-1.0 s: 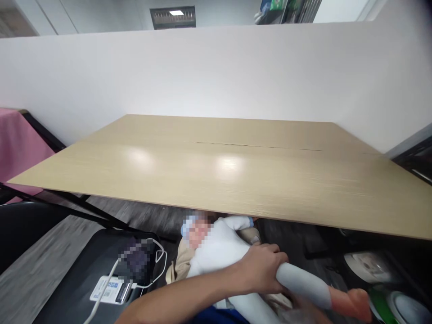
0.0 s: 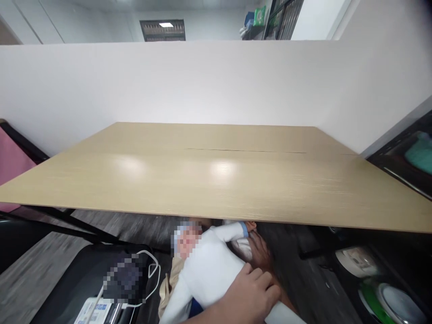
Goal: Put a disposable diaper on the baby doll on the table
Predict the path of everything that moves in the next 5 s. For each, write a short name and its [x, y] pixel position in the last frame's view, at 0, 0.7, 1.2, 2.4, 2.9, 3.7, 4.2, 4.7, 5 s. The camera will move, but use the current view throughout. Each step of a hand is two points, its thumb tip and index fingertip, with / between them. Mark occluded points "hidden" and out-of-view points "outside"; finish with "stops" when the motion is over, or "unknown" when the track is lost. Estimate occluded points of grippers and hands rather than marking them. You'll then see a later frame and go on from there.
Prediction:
baby doll in white outfit: [216, 270] [216, 273] [217, 276] [225, 286] [251, 239] [238, 216] [235, 203] [232, 188] [231, 183]
left hand: [279, 319]/[270, 298] [279, 305]/[270, 302] outside/[270, 302] unknown
right hand: [243, 250]/[243, 237] [241, 227]/[243, 221] [265, 228]/[260, 227] [245, 266]/[234, 245] [280, 210]/[279, 200] [267, 206]/[275, 207] [261, 197]/[268, 195] [255, 185]/[263, 185] [253, 180]/[261, 181]

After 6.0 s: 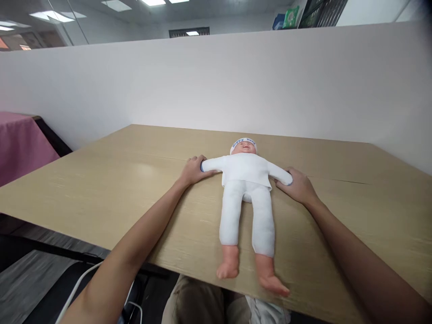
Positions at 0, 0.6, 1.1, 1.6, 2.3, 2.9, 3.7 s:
baby doll in white outfit: [246, 177] [244, 161] stops
left hand: [217, 173]/[207, 164] [212, 160]/[208, 152] [207, 162]/[205, 152] [196, 151]/[196, 151] [198, 154]/[198, 157] stops
right hand: [276, 181]/[280, 176] [276, 168]/[282, 160] [280, 169]/[282, 166] [292, 168]/[292, 165] [290, 170]/[290, 171] [290, 169]/[288, 166] [291, 169]/[286, 163]

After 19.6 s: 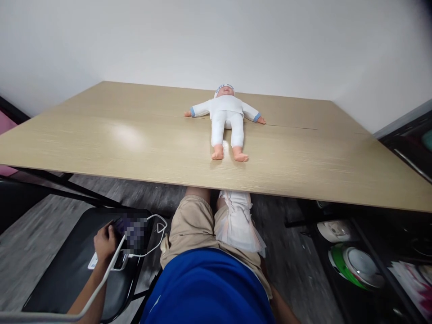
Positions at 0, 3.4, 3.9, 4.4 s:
white disposable diaper: [239, 223] [238, 223] [237, 231] [237, 234]
left hand: [112, 227]/[113, 224] [239, 222]/[237, 223] [236, 228]/[237, 228] [236, 233]/[233, 229]

